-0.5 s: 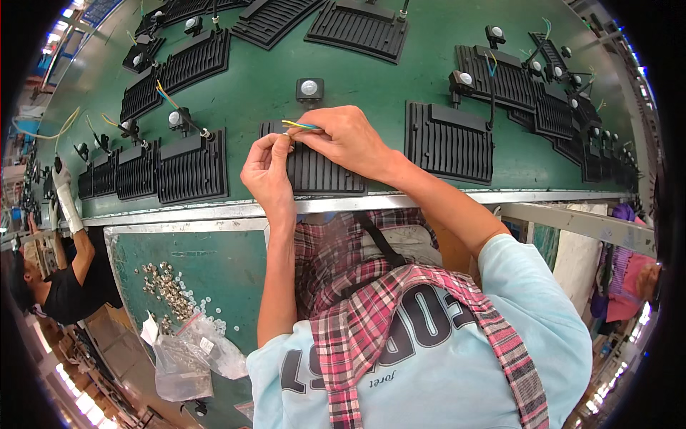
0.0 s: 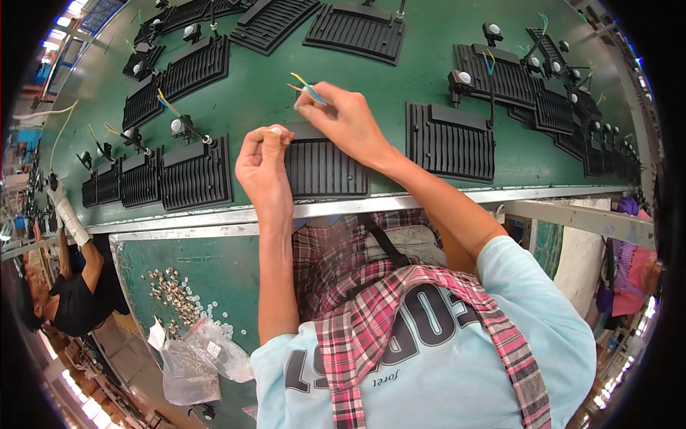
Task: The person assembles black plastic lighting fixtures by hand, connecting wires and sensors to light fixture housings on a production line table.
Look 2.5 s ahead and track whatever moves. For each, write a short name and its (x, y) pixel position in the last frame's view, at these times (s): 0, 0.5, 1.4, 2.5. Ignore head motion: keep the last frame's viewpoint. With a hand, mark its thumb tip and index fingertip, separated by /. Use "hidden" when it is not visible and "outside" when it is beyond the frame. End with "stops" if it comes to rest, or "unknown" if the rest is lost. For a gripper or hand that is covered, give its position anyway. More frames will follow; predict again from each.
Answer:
cable with yellow, blue and brown wire ends: (309, 91) (283, 129) (283, 143) (293, 126)
small silver gland nut: (277, 131) (264, 136) (275, 146) hidden
left hand: (278, 134)/(281, 133) (257, 140)/(263, 127) (265, 145)/(277, 139) (170, 268)/(165, 267)
right hand: (303, 111)/(306, 109) (297, 128)/(291, 128) (294, 142)/(292, 141) (300, 130)/(300, 139)

